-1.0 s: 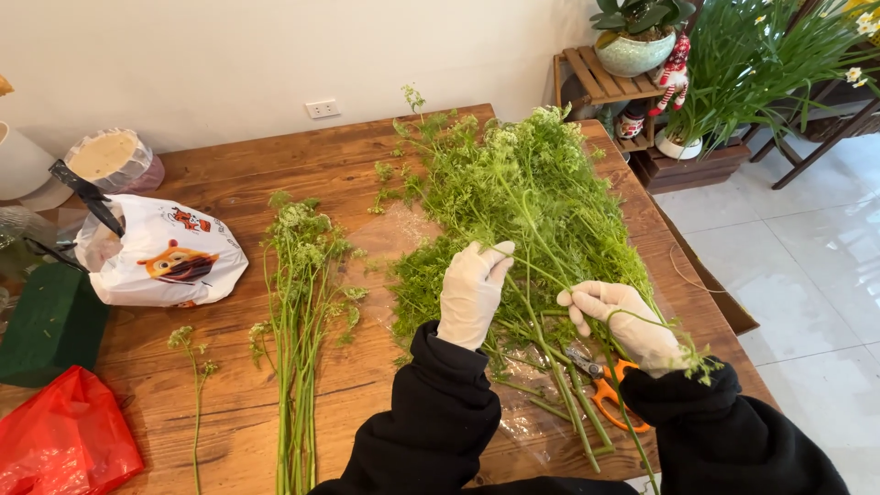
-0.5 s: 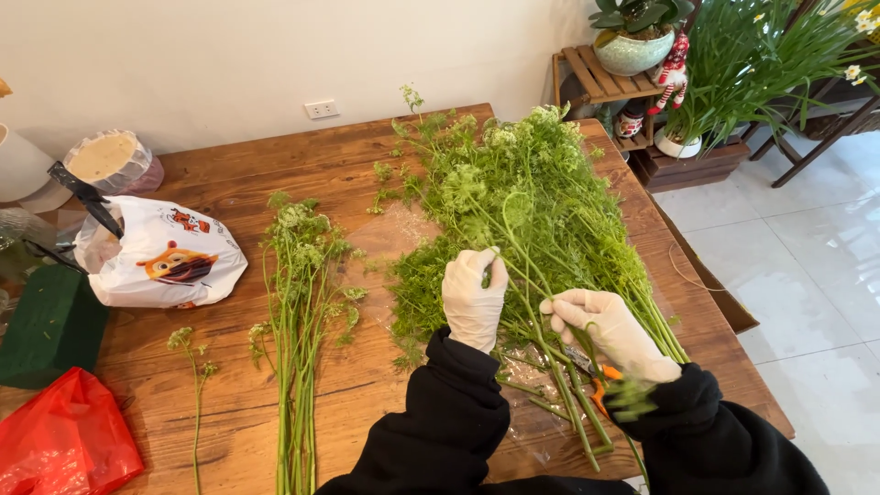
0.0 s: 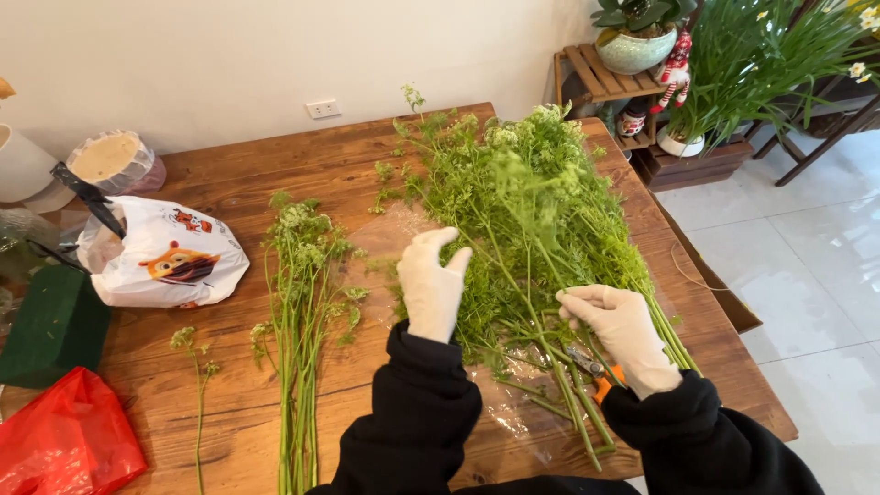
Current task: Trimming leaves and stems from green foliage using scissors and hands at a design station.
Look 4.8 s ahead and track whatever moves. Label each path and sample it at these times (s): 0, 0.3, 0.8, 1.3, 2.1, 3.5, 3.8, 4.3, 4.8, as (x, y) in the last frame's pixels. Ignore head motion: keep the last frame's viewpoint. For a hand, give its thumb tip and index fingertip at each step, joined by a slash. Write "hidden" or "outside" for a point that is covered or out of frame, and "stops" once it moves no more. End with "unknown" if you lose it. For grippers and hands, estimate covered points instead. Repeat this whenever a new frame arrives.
green flowering stem: (561, 283) (553, 289) (551, 288) (551, 292) (567, 310) (581, 293) (589, 296) (580, 300) (584, 304)
left hand: (468, 250)/(454, 229) (546, 258)/(502, 270) (523, 250)/(522, 246) (507, 250)/(507, 246) (484, 280)/(490, 279) (482, 229)/(484, 224) (456, 229)/(463, 238) (497, 239)/(548, 260) (505, 279)/(509, 299)
right hand: (563, 298)/(563, 294) (549, 307)/(554, 297) (546, 307)/(555, 298) (554, 307)/(560, 298) (567, 322)/(571, 318) (590, 313)/(604, 300) (596, 327)/(599, 314) (594, 330)/(592, 326) (607, 328)/(603, 321)

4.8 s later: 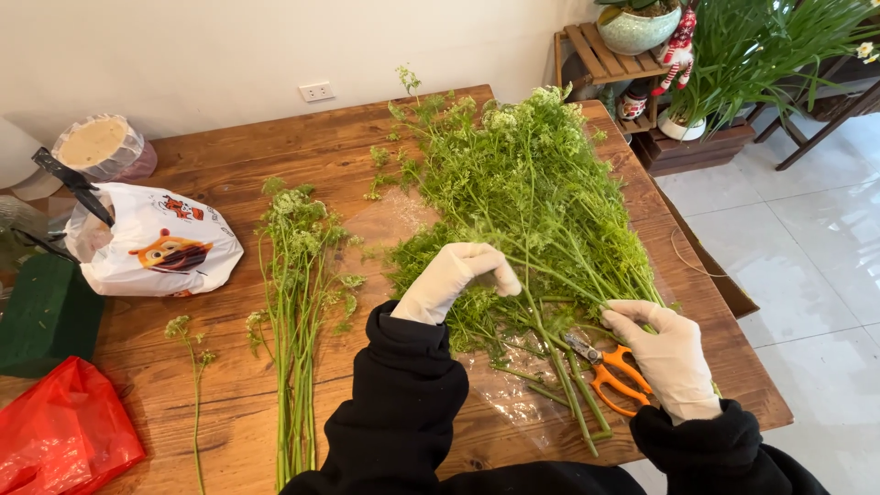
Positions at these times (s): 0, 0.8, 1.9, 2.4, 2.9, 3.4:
green flowering stem: (586, 293) (611, 296) (560, 199) (299, 307) (244, 388) (248, 394)
left hand: (505, 267)/(509, 287) (493, 304)/(476, 282) (572, 328)/(580, 327) (313, 363)/(322, 361) (260, 437)/(273, 426) (267, 429)/(260, 435)
right hand: (608, 317)/(604, 309) (628, 318)/(627, 310) (572, 205)/(555, 205) (587, 374)/(583, 343) (593, 397)/(609, 357) (611, 394)/(620, 341)

